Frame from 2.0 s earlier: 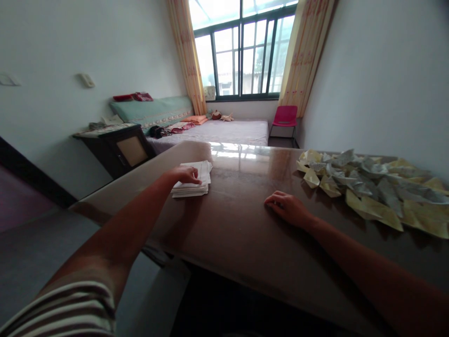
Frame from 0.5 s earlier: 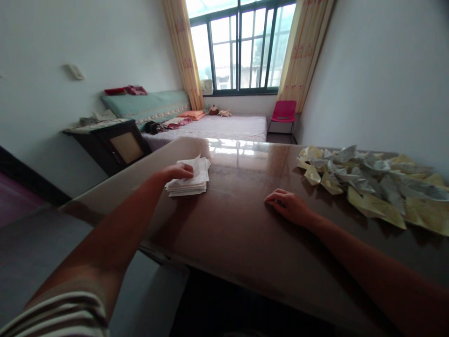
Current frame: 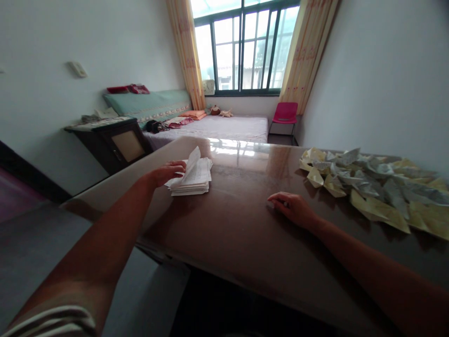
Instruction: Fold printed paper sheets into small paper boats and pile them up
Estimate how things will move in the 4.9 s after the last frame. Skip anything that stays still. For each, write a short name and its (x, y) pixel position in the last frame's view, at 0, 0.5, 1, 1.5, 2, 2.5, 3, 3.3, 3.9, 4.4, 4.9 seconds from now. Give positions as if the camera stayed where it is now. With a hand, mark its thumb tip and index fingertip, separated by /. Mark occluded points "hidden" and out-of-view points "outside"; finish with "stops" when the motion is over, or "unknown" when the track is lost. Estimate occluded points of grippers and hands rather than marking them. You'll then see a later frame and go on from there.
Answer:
white printed paper sheet: (189, 166) (257, 196) (265, 189) (267, 188) (267, 189) (266, 188) (267, 186) (268, 186) (268, 187) (267, 185) (267, 192)
left hand: (187, 172)/(186, 173) (254, 204)/(252, 205) (250, 198)/(251, 195) (254, 184)/(255, 173) (252, 185)/(257, 185) (251, 185)/(257, 183) (269, 208)/(275, 197) (270, 210)/(279, 200) (252, 197)/(256, 193) (253, 192)/(259, 190) (258, 196)/(265, 197)
right hand: (274, 202)/(270, 202) (267, 203)/(256, 194) (280, 196)/(285, 207) (279, 190)/(279, 180) (279, 191)/(277, 192) (278, 190)/(278, 190) (279, 189)/(278, 189) (279, 186)/(277, 186) (279, 201)/(278, 201) (279, 195)/(278, 197) (272, 203)/(272, 205)

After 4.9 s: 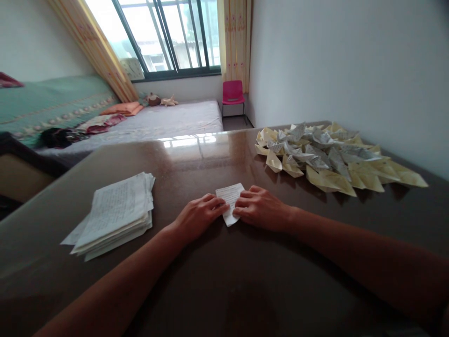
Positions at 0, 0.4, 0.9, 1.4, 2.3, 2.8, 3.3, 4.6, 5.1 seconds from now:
white printed paper sheet: (231, 202) (231, 197) (228, 195) (227, 196) (230, 194) (229, 195) (231, 195) (236, 194) (229, 193)
left hand: (221, 212)/(230, 208) (215, 212)/(228, 217) (208, 214)/(218, 214) (205, 216)/(219, 213) (231, 236)/(232, 209) (227, 233)/(231, 213) (217, 200)/(215, 198) (221, 207)/(227, 202) (227, 211)/(227, 210)
right hand: (238, 217)/(240, 217) (242, 206)/(238, 205) (238, 191)/(246, 195) (236, 193)/(244, 195) (237, 191)/(245, 193) (239, 210)/(232, 203) (251, 207)/(247, 204) (242, 186)/(237, 175) (240, 219)/(235, 207)

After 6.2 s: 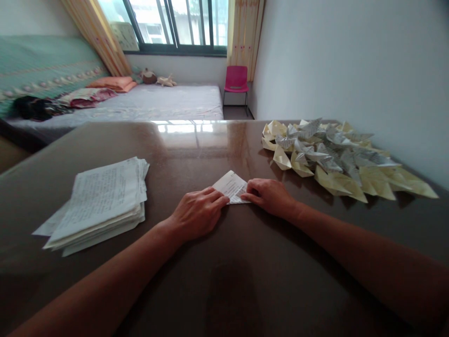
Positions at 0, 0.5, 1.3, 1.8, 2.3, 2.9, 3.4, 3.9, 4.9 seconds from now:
white printed paper sheet: (231, 188) (231, 188) (232, 190) (233, 197) (234, 194) (234, 193) (235, 193) (236, 194) (236, 207)
left hand: (222, 208)/(229, 204) (224, 211)/(236, 206) (223, 207)/(229, 200) (231, 220)/(236, 217) (226, 201)/(224, 201) (223, 200)/(218, 202) (229, 212)/(233, 208) (227, 214)/(239, 202) (229, 213)/(235, 207)
right hand: (242, 196)/(251, 196) (243, 195)/(249, 193) (250, 198)/(249, 198) (248, 194)/(242, 197) (244, 211)/(243, 209) (244, 211)/(235, 207) (243, 212)/(234, 206) (251, 225)/(243, 215) (247, 203)/(242, 203)

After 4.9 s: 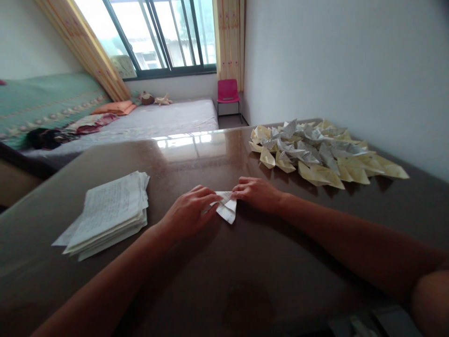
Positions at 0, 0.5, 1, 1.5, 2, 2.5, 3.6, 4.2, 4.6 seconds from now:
left hand: (218, 210)/(225, 205) (219, 220)/(226, 207) (220, 221)/(225, 208) (213, 219)/(219, 217) (223, 219)/(224, 211) (220, 215)/(219, 216) (217, 203)/(213, 205) (210, 219)/(217, 214) (199, 212)/(207, 214)
right hand: (236, 201)/(233, 202) (234, 197)/(224, 195) (235, 224)/(232, 208) (241, 213)/(241, 214) (239, 209)/(240, 210) (236, 217)/(235, 206) (240, 203)/(241, 202) stops

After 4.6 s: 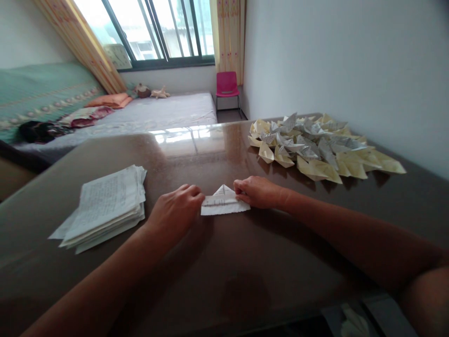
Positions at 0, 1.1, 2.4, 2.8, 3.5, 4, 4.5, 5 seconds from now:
white printed paper sheet: (224, 200) (224, 201) (222, 217) (219, 187) (222, 189) (224, 187) stops
left hand: (197, 206)/(204, 207) (212, 203)/(214, 202) (219, 217)/(221, 198) (217, 191)/(211, 188) (216, 202)/(219, 203) (211, 190)/(213, 191) (212, 188)/(212, 189) (215, 199)/(226, 193)
right hand: (237, 198)/(239, 196) (231, 198)/(236, 191) (236, 211)/(232, 207) (226, 183)/(226, 181) (234, 196)/(232, 196) (237, 186)/(236, 186) stops

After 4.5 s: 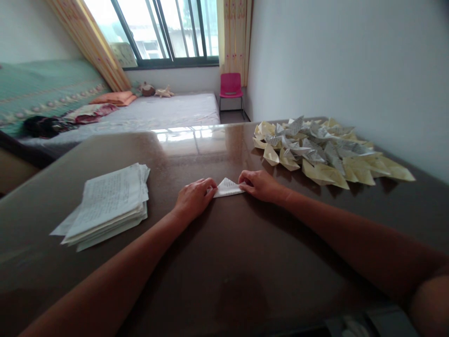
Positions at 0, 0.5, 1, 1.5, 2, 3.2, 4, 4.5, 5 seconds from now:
white printed paper sheet: (227, 188) (229, 187) (229, 188) (229, 188) (228, 192) (230, 194) (227, 195) (218, 201) (220, 198)
left hand: (216, 189)/(215, 190) (219, 200)/(230, 194) (217, 205)/(224, 197) (216, 199)/(214, 201) (226, 203)/(228, 200) (231, 200)/(229, 198) (223, 196)/(227, 188) (226, 197)/(222, 192) (224, 191)/(222, 193)
right hand: (241, 187)/(241, 185) (242, 187)/(240, 185) (246, 199)/(243, 196) (242, 192)/(243, 184) (239, 201)/(237, 189) (239, 194)/(237, 196) (236, 194)/(236, 194) (234, 195)/(233, 193) (232, 195)/(230, 195)

